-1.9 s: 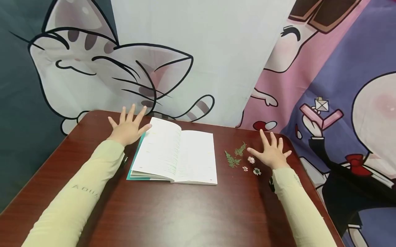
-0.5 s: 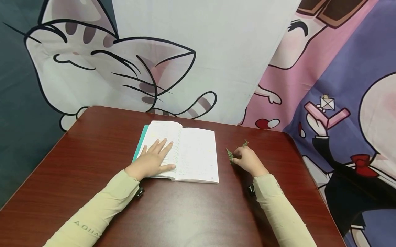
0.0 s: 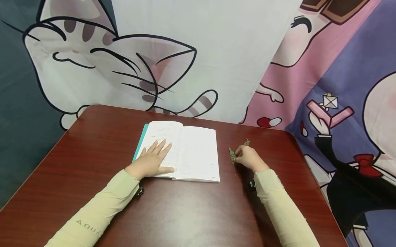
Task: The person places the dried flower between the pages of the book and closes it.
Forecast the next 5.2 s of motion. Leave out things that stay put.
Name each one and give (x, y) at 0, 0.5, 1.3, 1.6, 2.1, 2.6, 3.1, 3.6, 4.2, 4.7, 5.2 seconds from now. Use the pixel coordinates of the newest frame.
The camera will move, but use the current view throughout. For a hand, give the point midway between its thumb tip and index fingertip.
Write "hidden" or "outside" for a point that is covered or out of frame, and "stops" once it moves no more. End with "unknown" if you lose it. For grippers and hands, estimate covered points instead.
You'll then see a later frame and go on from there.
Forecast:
green pressed fern sprig: (233, 156) (233, 157) (228, 152) (222, 149) (205, 144) (191, 144) (186, 147) stops
right hand: (235, 158) (236, 159) (230, 151) (224, 147) (207, 142) (192, 143) (187, 145) (187, 145) (204, 143) (216, 151) (215, 155)

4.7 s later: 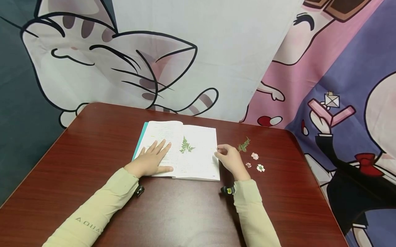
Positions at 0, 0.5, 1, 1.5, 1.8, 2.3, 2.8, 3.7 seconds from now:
right hand: (216, 150) (215, 153) (214, 154) (212, 159) (207, 169) (209, 175) (211, 171) (217, 155)

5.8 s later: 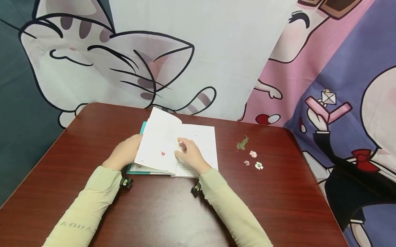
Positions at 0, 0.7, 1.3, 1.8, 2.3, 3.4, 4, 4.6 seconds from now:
curved green pressed fern sprig: (242, 143) (242, 143) (242, 143) (242, 143) hidden (242, 143) (240, 144) (234, 140)
left hand: (149, 141) (163, 143) (167, 156) unknown
right hand: (175, 145) (174, 146) (176, 147) (194, 145) (229, 140) (245, 145) (244, 146) (236, 140)

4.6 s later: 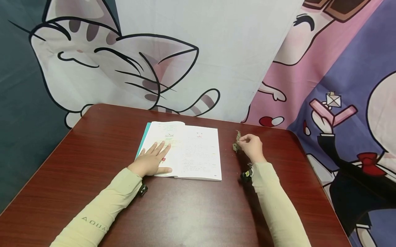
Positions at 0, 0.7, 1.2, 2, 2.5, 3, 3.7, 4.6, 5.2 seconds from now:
curved green pressed fern sprig: (237, 142) (225, 141) (211, 142) (191, 144) stops
right hand: (240, 142) (226, 140) (212, 140) (193, 144) (193, 146) (197, 145) (211, 146) (217, 149) (219, 145)

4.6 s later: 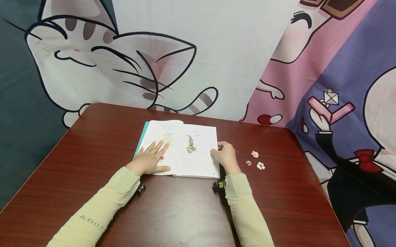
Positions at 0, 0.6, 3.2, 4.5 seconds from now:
right hand: (215, 147) (217, 144) (177, 145) (178, 145)

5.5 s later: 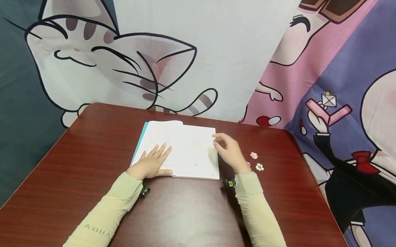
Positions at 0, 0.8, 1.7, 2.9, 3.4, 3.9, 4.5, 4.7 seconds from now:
pink dried flower: (254, 155) hidden (251, 156) (245, 152) (231, 147) (214, 144) (195, 144) (192, 144)
right hand: (212, 140) (248, 148) (253, 157) (246, 153) (232, 147) (215, 144) (195, 143) (192, 142)

